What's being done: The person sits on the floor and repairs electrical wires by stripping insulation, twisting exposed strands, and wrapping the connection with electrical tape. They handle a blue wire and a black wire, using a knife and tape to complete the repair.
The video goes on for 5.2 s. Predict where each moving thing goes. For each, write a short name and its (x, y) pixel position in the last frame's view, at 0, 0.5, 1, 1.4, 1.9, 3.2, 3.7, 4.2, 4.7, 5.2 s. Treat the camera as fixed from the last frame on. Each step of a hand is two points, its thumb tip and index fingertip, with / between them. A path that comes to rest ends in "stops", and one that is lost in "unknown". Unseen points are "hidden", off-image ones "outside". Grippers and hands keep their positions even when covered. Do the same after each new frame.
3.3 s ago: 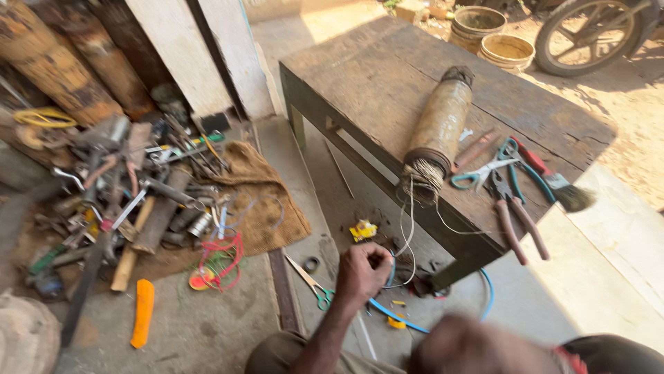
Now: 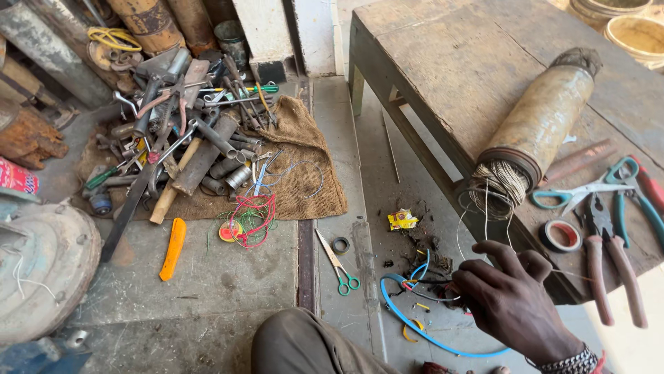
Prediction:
black electrical tape roll with red core: (561, 236) (561, 236) (561, 236) (561, 236) (561, 236) (569, 225) (465, 317) (453, 324) (478, 295) (512, 286)
blue electrical cable: (427, 338) (427, 338) (427, 338) (444, 346) (412, 332) (504, 336) (451, 357) (479, 353) (469, 359) (486, 349)
white motor lead wire: (487, 220) (469, 218) (465, 222) (478, 225) (472, 228) (500, 252) (510, 256) (507, 250) (506, 254) (512, 251)
right hand: (462, 295)/(455, 276) (446, 291)/(441, 276) (444, 292)/(438, 276) (459, 292)/(450, 273) (450, 296)/(439, 279) (547, 247)/(567, 243) (445, 344)/(472, 334) (439, 346)/(467, 345) (504, 306)/(472, 297) (536, 303)/(507, 284)

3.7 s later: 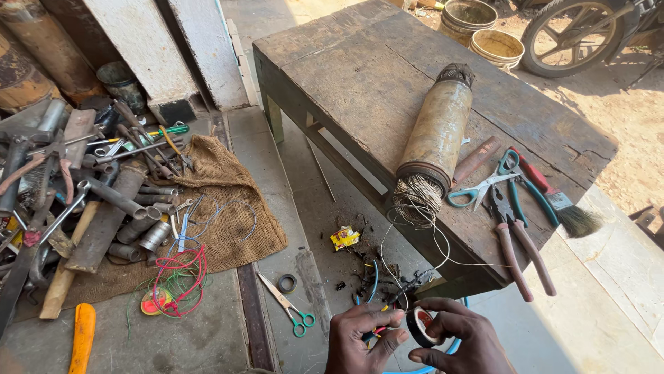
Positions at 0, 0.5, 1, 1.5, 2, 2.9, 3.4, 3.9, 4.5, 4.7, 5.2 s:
black electrical tape roll with red core: (423, 326) (414, 337) (429, 304) (455, 285) (433, 296) (401, 313) (403, 314) (407, 316) (410, 328) (411, 333) (408, 316)
blue electrical cable: (420, 370) (444, 357) (436, 367) (448, 350) (460, 309) (374, 283) (374, 278) (373, 281) (333, 305) (343, 297) (373, 278)
left hand: (403, 334)/(400, 316) (394, 331)/(391, 327) (384, 330)/(382, 315) (369, 311)/(372, 304) (384, 319)/(381, 301) (390, 321)/(400, 302) (390, 318)/(387, 310) (390, 316)/(388, 312) (394, 312)/(394, 296) (392, 317)/(397, 310) (392, 308)/(388, 314)
right hand: (412, 356)/(433, 338) (407, 362)/(431, 350) (453, 304)/(425, 303) (478, 292)/(451, 280) (402, 324)/(396, 308) (409, 325)/(402, 309) (412, 324)/(405, 311) (410, 333)/(424, 302) (411, 309)/(410, 299) (413, 314)/(408, 303) (410, 321)/(409, 288)

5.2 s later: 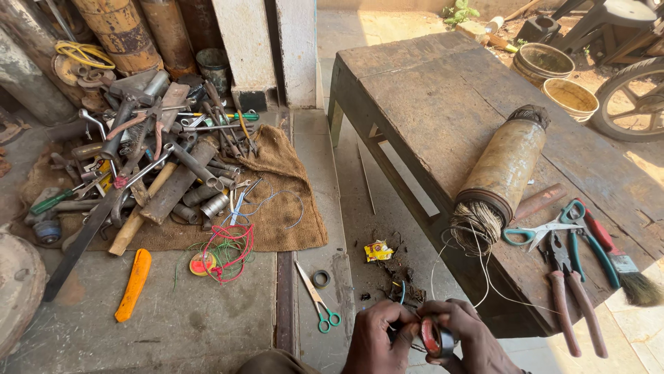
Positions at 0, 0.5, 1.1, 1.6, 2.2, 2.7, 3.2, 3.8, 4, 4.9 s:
black electrical tape roll with red core: (437, 337) (421, 304) hidden hidden (421, 360) (433, 310) (428, 324) (420, 343) (417, 350) (421, 351)
blue electrical cable: (403, 293) (339, 317) (402, 296) (350, 314) (403, 298) (402, 295) (346, 311) (403, 295) (403, 295) outside
white motor lead wire: (486, 280) (472, 274) (480, 283) (462, 267) (460, 272) (466, 262) (462, 270) (466, 275) (467, 274) (465, 264)
left hand: (416, 327)/(411, 332) (406, 335)/(409, 320) (408, 332)/(407, 333) (418, 343)/(413, 332) (405, 332)/(407, 333) (416, 334)/(412, 330) (409, 333)/(408, 320) (406, 328)/(412, 329) (405, 322)/(408, 323) (410, 335)/(407, 329)
right hand: (432, 345)/(438, 312) (421, 320)/(423, 321) (421, 357)/(419, 343) (416, 318)/(418, 308) (432, 348)/(421, 331) (435, 329)/(448, 292) (423, 329)/(421, 325) (422, 351)/(416, 341) (421, 349)/(425, 342) (425, 334)/(421, 322)

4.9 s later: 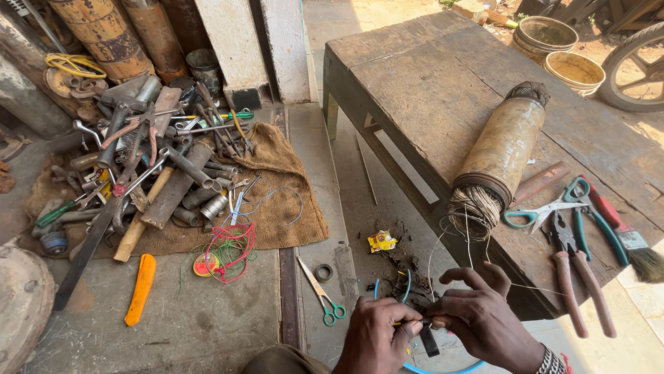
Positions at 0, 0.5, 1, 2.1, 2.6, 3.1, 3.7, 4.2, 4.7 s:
black electrical tape roll with red core: (428, 340) (427, 314) (425, 290) (430, 336) (426, 336) (421, 336) (434, 292) hidden hidden
blue electrical cable: (425, 371) (399, 368) (387, 289) (407, 287) (365, 299) (420, 370) (375, 292) (434, 362) (411, 358)
white motor lead wire: (469, 249) (472, 257) (467, 251) (464, 254) (463, 247) (460, 249) (466, 236) (466, 237) (465, 248)
left hand: (416, 324)/(413, 319) (411, 317)/(415, 319) (420, 329)/(414, 321) (405, 314)/(406, 314) (424, 325)/(417, 312) (403, 317)/(406, 318) (414, 324)/(411, 321) (408, 314)/(406, 302) (407, 319)/(412, 317)
right hand: (431, 322)/(427, 311) (429, 346)/(425, 338) (428, 298)/(422, 267) (421, 340)/(422, 317) (416, 294)/(420, 277) (438, 322)/(420, 311) (428, 316)/(440, 275) (435, 306)/(430, 298) (419, 338)/(416, 327)

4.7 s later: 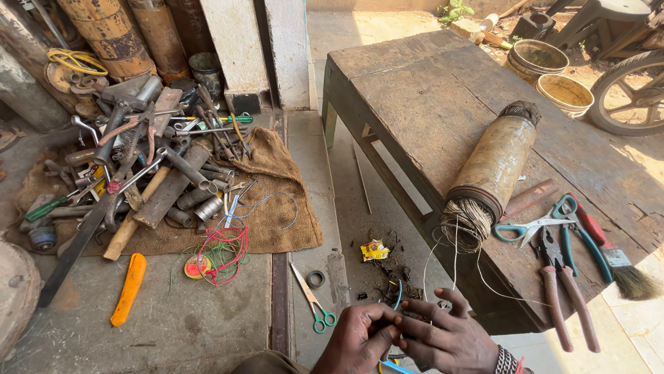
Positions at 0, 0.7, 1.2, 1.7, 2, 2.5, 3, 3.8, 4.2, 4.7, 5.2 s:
black electrical tape roll with red core: hidden hidden (413, 346) (426, 304) (427, 301) (429, 298) (430, 294) (414, 330) (424, 338) (411, 282) (416, 320)
blue electrical cable: (399, 368) (368, 298) (382, 365) (375, 297) (430, 371) outside (455, 371) outside (397, 373) outside (420, 372)
white motor lead wire: (455, 260) (457, 248) (452, 257) (461, 247) (460, 243) (454, 262) (461, 244) (452, 255) (452, 263) (453, 236) (456, 257)
left hand: (397, 329)/(402, 327) (406, 326)/(403, 306) (395, 328)/(401, 326) (404, 332)/(400, 331) (418, 333)/(411, 318) (403, 326)/(408, 326) (411, 329)/(407, 327) (401, 312)/(399, 310) (403, 318)/(406, 317) (416, 319)/(405, 319) (408, 301)/(404, 307)
right hand: (408, 349)/(405, 337) (413, 307)/(411, 299) (422, 334)/(414, 324) (418, 328)/(429, 285) (410, 299)/(413, 286) (427, 353)/(418, 340) (427, 319)/(438, 277) (427, 340)/(413, 314) (421, 340)/(424, 323) (410, 291)/(421, 264) (434, 329)/(415, 307)

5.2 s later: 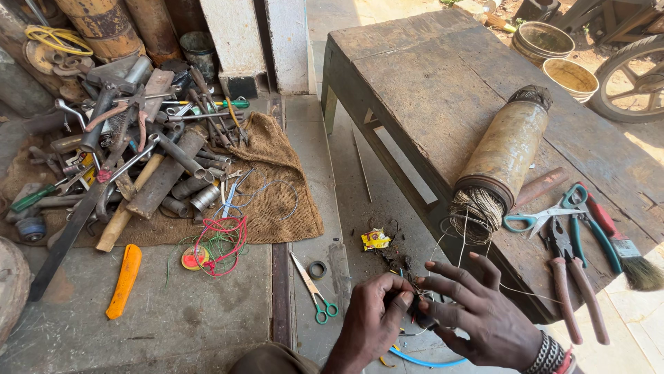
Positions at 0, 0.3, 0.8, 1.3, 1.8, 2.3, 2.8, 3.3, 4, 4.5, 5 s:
black electrical tape roll with red core: (420, 312) (434, 328) (429, 316) (424, 306) (441, 282) (426, 298) (442, 306) hidden hidden hidden (507, 252)
blue electrical cable: (423, 363) (421, 363) (434, 364) (426, 364) (413, 361) (433, 365) (411, 360) (403, 359) (369, 337) (368, 332) (383, 347)
white motor lead wire: (462, 247) (458, 253) (457, 240) (458, 249) (463, 230) (461, 229) (464, 252) (452, 248) (439, 253) (436, 244) (430, 251)
left hand: (412, 292)/(408, 297) (414, 303)/(416, 302) (420, 305)/(412, 301) (409, 294)/(408, 296) (415, 305)/(411, 305) (414, 294)/(410, 292) (416, 299)/(412, 299) (411, 289)/(407, 287) (412, 294)/(411, 291) (402, 264)/(398, 267) (399, 302)/(391, 274)
right hand: (439, 320)/(420, 299) (428, 327)/(427, 310) (414, 278)/(423, 263) (440, 319)/(425, 294) (436, 303)/(454, 260) (417, 290)/(423, 264) (435, 321)/(463, 273) (431, 280)/(447, 272) (423, 307)/(420, 302) (431, 307)/(437, 282) (499, 252)/(515, 226)

